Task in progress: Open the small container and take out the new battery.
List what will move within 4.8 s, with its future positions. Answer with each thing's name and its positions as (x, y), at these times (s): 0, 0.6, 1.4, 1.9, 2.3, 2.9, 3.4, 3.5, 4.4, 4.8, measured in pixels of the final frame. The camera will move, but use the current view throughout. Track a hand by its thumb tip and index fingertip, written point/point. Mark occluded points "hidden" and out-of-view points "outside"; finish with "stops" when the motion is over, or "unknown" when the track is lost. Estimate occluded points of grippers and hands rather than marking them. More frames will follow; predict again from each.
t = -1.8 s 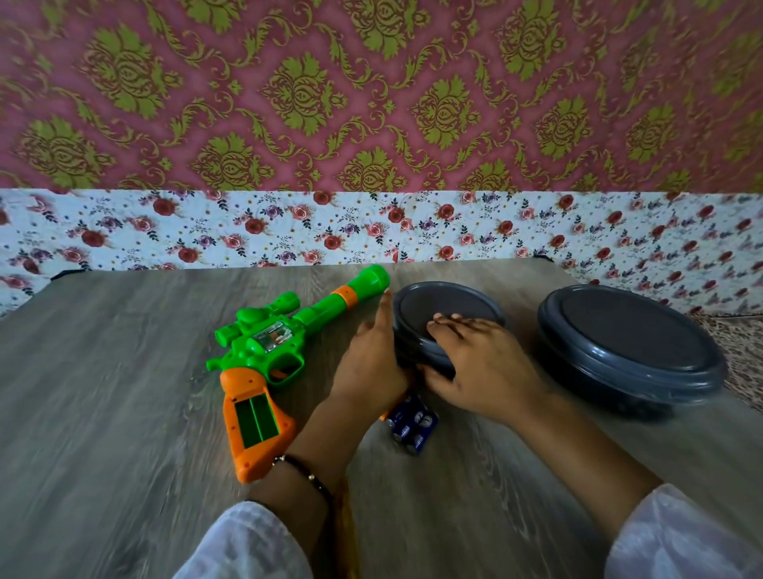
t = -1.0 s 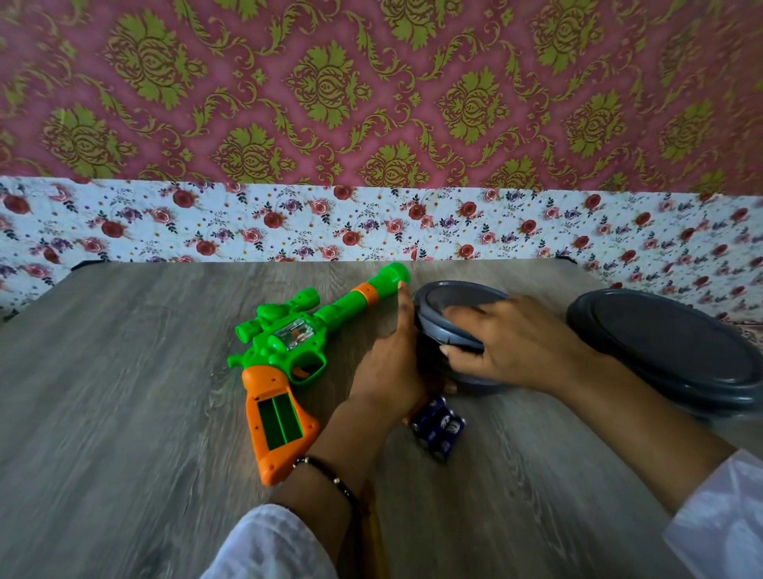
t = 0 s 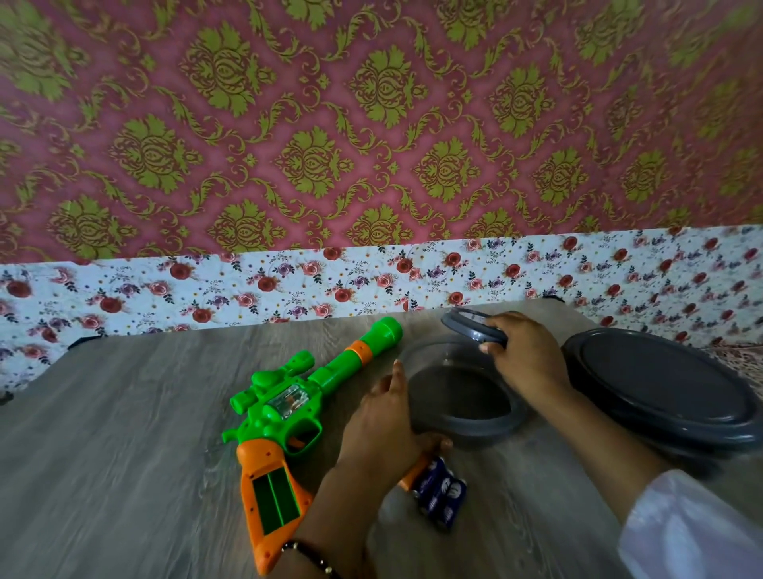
small clear plastic container: (459, 392) (484, 412) (484, 412) (484, 412) (484, 412) (484, 412) (484, 412) (484, 412) (480, 425) (480, 432)
small grey lid: (477, 326) (495, 333) (495, 333) (495, 333) (495, 333) (495, 333) (495, 333) (495, 333) (470, 348) (461, 355)
bunch of dark blue batteries: (439, 492) (439, 492) (445, 491) (452, 488) (467, 373) (453, 392) (454, 392) (452, 402) (452, 402) hidden
left hand: (450, 437)/(401, 351) (426, 421)/(395, 346) (419, 495)/(453, 439) (426, 510)/(447, 455) (453, 395)/(451, 353) (449, 399)/(445, 377) (440, 390)/(438, 365) (443, 380)/(439, 336) (449, 427)/(436, 389) (448, 427)/(417, 367)
right hand: (482, 344)/(483, 319) (451, 417)/(448, 414) (411, 532)/(426, 435) (429, 510)/(432, 454) (461, 393)/(473, 369) (446, 404)/(449, 379) (451, 388)/(455, 378) (469, 372)/(463, 371) (461, 382)/(458, 355) (428, 387)/(422, 368)

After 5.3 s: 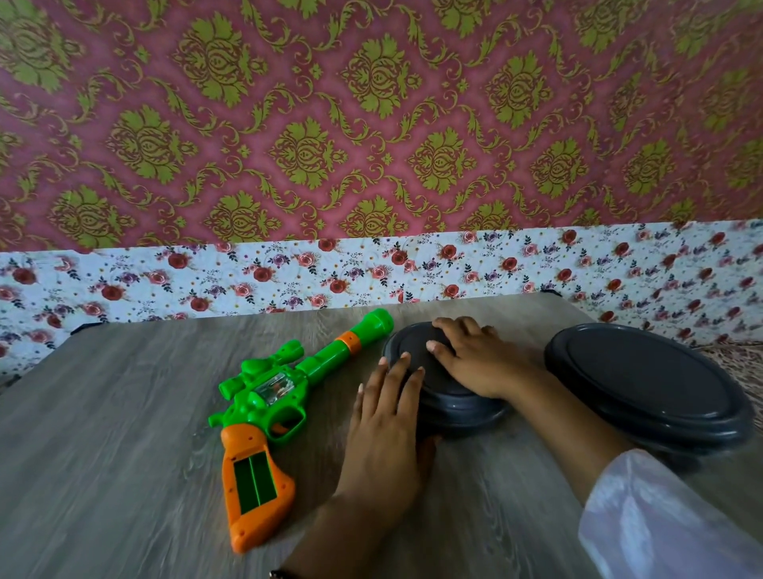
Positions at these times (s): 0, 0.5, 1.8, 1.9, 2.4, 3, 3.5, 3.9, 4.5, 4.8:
small clear plastic container: (451, 418) (454, 416) (450, 416) (451, 417) (465, 430) (481, 351) (491, 323) stops
small grey lid: (444, 368) (441, 366) (440, 364) (442, 364) (448, 367) (471, 316) (484, 292) stops
large clear plastic container: (650, 444) (650, 444) (650, 444) (650, 444) (650, 444) (650, 444) (650, 444) (650, 444) (650, 444) (671, 454)
left hand: (433, 435)/(419, 371) (422, 390)/(412, 346) (394, 350)/(393, 387) (400, 351)/(396, 389) (453, 439)/(446, 374) (425, 360)/(469, 320) (446, 331)/(479, 297) (466, 334)/(466, 292) (449, 453)/(443, 411) (454, 461)/(446, 415)
right hand: (429, 340)/(432, 321) (429, 342)/(436, 314) (425, 344)/(435, 326) (428, 341)/(437, 321) (472, 380)/(471, 355) (446, 457)/(447, 408) (457, 446)/(449, 392) (457, 446)/(448, 395) (481, 441)/(501, 410) (551, 420)/(582, 345)

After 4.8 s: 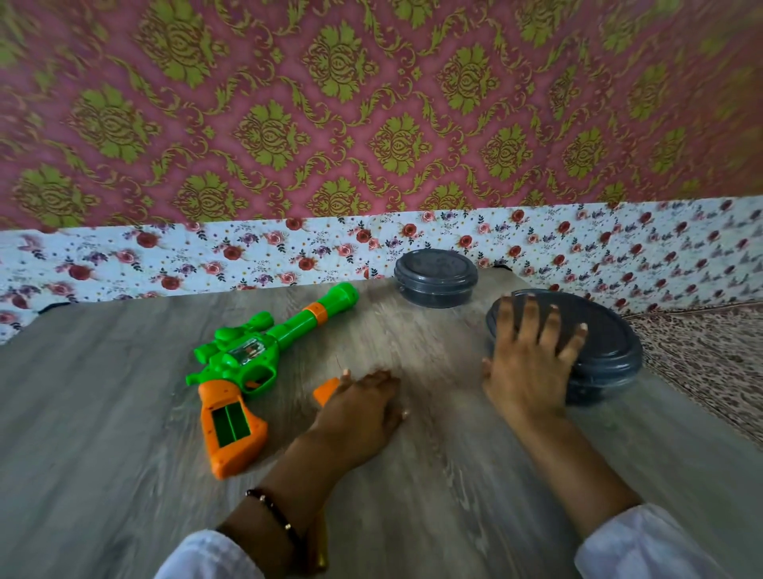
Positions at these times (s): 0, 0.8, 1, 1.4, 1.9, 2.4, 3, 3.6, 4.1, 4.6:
large clear plastic container: (578, 387) (453, 389) (445, 388) (433, 396) (432, 398) (424, 388) (430, 393) (451, 361) stops
large grey lid: (565, 331) (474, 333) (466, 337) (449, 338) (448, 339) (445, 337) (452, 328) (494, 312) (495, 315) (518, 321)
left hand: (406, 403)/(401, 368) (409, 409)/(401, 368) (415, 411)/(404, 375) (437, 409)/(364, 337) (434, 399)/(373, 330) (415, 389)/(369, 327) (422, 393)/(370, 323) (429, 396)/(393, 328) (427, 410)/(402, 329) (421, 382)/(425, 385)
right hand: (488, 367)/(513, 303) (453, 355)/(471, 346) (432, 362)/(453, 348) (417, 377)/(429, 330) (422, 402)/(436, 336) (411, 384)/(442, 355) (421, 355)/(449, 337) (501, 331)/(512, 314) (504, 338)/(511, 316) (468, 385)/(459, 378)

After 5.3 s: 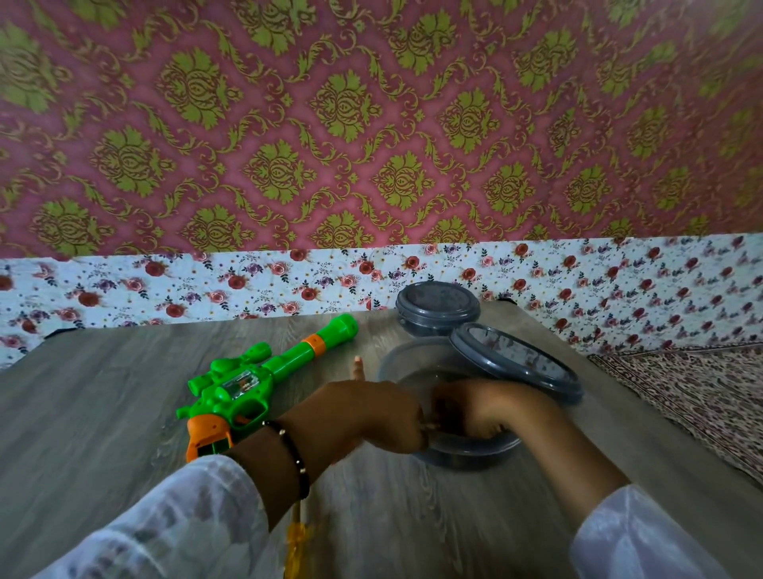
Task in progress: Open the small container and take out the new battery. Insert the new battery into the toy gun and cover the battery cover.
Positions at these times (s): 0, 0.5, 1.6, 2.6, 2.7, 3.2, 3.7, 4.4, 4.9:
black and copper battery: hidden hidden hidden hidden hidden (416, 370) (364, 450) (372, 448) (372, 430)
black and copper battery: hidden hidden hidden hidden hidden (362, 363) hidden hidden (362, 477)
black and copper battery: hidden hidden hidden hidden hidden (376, 364) (368, 417) (357, 486) (364, 496)
left hand: (425, 433)/(407, 434) (458, 454)/(426, 431) (467, 437)/(426, 422) (430, 400)/(420, 385) (428, 397)/(420, 381) (388, 371)/(374, 358) (351, 455)/(334, 439) (343, 459)/(348, 441) (382, 486)/(365, 449)
right hand: (445, 422)/(434, 404) (439, 410)/(426, 413) (442, 413)/(440, 419) (455, 413)/(454, 398) (452, 409)/(450, 397) (418, 374)/(422, 366) (355, 454)/(364, 443) (358, 462)/(359, 451) (363, 426)/(362, 424)

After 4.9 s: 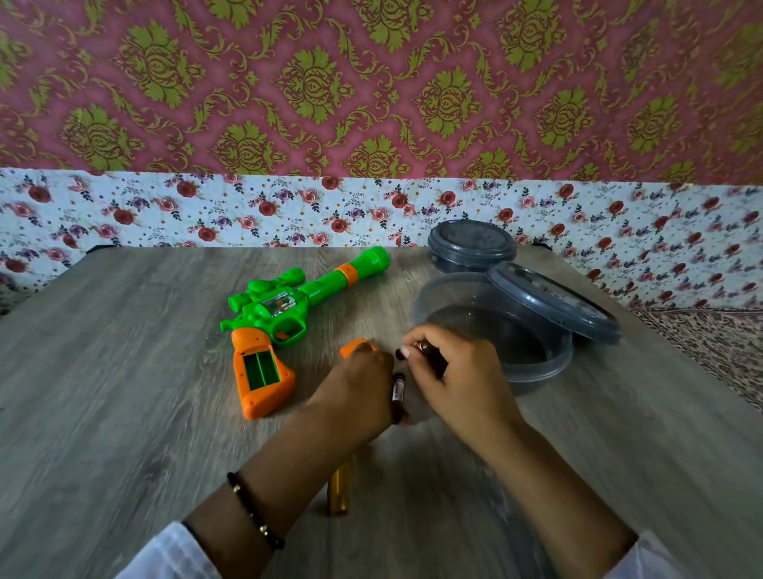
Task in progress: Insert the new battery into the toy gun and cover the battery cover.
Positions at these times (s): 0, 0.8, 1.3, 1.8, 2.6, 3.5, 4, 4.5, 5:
green and orange toy gun: (278, 309) (278, 311) (285, 301) (275, 279) (280, 273) (293, 283) (296, 282) stops
black and copper battery: (414, 350) (397, 333) (333, 302) (262, 310) (271, 340) (274, 353) (274, 354) (273, 345) (275, 343)
left hand: (417, 403)/(399, 371) (287, 347)/(254, 364) (274, 345)/(263, 356) (244, 303)/(272, 306) (251, 302)/(278, 310) (256, 305)/(279, 314) (258, 307)/(283, 314) (251, 304)/(275, 308) (253, 302)/(273, 304)
right hand: (405, 346)/(403, 345) (399, 326)/(389, 322) (333, 295)/(341, 285) (250, 309)/(259, 293) (263, 317)/(266, 321) (299, 338)/(274, 338) (280, 350)/(285, 362) (343, 326)/(350, 325) (377, 405)/(377, 372)

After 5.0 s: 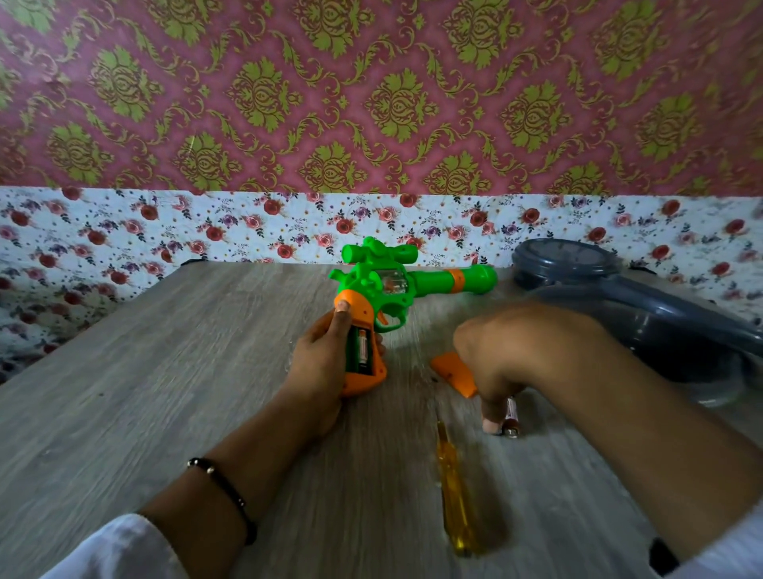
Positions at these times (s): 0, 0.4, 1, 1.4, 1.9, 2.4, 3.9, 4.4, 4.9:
green and orange toy gun: (384, 286) (385, 288) (387, 285) (386, 285) (388, 287) (406, 282) (395, 289) (385, 285) (382, 288)
black and copper battery: (362, 349) (364, 350) (364, 351) (364, 352) (364, 352) (386, 364) (380, 355) (379, 353) hidden
black and copper battery: (497, 417) (496, 420) (376, 346) (379, 344) (384, 351) hidden hidden hidden hidden
black and copper battery: (511, 418) (511, 418) (511, 418) (511, 418) (511, 418) (511, 418) (512, 427) (394, 353) (383, 350)
left hand: (344, 301)/(361, 307) (345, 302)/(357, 307) (348, 306)/(372, 308) (351, 305)/(378, 316) (348, 301)/(377, 311) (374, 312)/(394, 303) (371, 333)/(382, 328) (371, 332)/(377, 335) (366, 334)/(377, 334)
right hand: (489, 424)/(495, 380) (484, 436)/(482, 390) (359, 367)/(373, 328) (360, 358)/(362, 339) (362, 356)/(370, 334) (377, 323)/(402, 322) (488, 408)/(494, 400) (392, 365)/(386, 345) (381, 365)/(388, 344)

